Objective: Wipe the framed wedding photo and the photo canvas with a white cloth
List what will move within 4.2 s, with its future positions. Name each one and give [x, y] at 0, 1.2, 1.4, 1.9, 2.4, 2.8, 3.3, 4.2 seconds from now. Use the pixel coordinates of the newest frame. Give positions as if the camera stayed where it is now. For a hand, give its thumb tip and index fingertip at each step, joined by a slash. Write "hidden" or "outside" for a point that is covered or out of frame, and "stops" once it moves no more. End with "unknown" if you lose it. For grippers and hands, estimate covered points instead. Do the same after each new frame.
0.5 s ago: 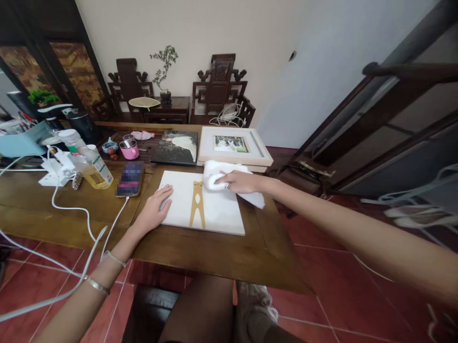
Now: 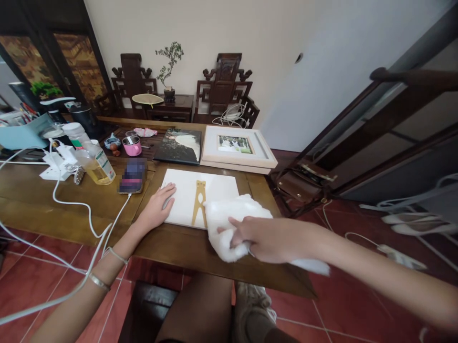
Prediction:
white cloth: [242, 225] [227, 184] [219, 195] [216, 195] [216, 220] [216, 181] [210, 220] [203, 210]
right hand: [261, 250]/[232, 259] [219, 190]/[205, 185] [212, 218]/[194, 206] [212, 210]/[193, 201] [215, 253]/[189, 244] [211, 192]/[194, 187] [206, 251]/[187, 248] [206, 229]/[190, 231]

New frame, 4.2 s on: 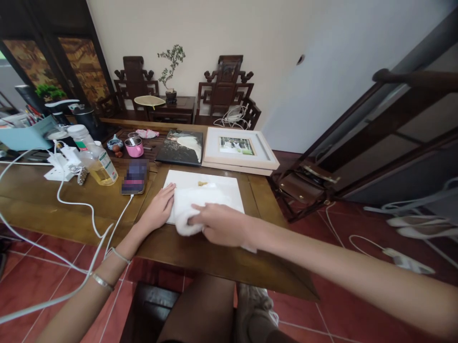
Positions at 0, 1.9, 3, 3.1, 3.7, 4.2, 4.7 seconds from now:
white cloth: [205, 211] [235, 182] [248, 225] [246, 221] [236, 203] [232, 190] [216, 209]
right hand: [208, 229]/[192, 232] [236, 190]/[218, 185] [265, 239]/[237, 244] unknown

